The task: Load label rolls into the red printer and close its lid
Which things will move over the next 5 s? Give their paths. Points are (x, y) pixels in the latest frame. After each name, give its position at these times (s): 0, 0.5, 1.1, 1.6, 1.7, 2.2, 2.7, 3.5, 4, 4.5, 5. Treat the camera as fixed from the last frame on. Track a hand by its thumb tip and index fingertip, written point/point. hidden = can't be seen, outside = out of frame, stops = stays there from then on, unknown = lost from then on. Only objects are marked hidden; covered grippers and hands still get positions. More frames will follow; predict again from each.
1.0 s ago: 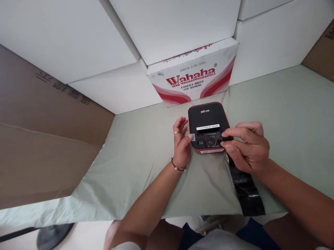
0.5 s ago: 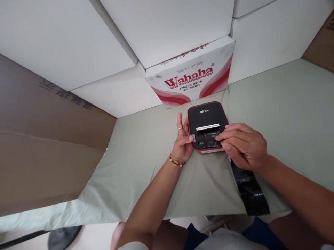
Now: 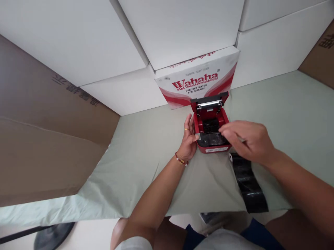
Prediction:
black label roll with short tail: (211, 126) (210, 125) (209, 125) (209, 124) (209, 123) (210, 118) (268, 142) (263, 159) (259, 174) stops
black label roll with long tail: (247, 178) (247, 178) (247, 178) (247, 178) (247, 178) (247, 178) (247, 178) (223, 147) (210, 131) stops
left hand: (200, 134)/(191, 113) (194, 124)/(192, 118) (197, 126)/(194, 120) (198, 127)/(194, 120) (198, 127)/(194, 120) (199, 126)/(194, 120) (195, 126)/(194, 120) (197, 127)/(194, 119) (193, 126)/(191, 120) (214, 151)/(221, 144) (216, 151)/(223, 143)

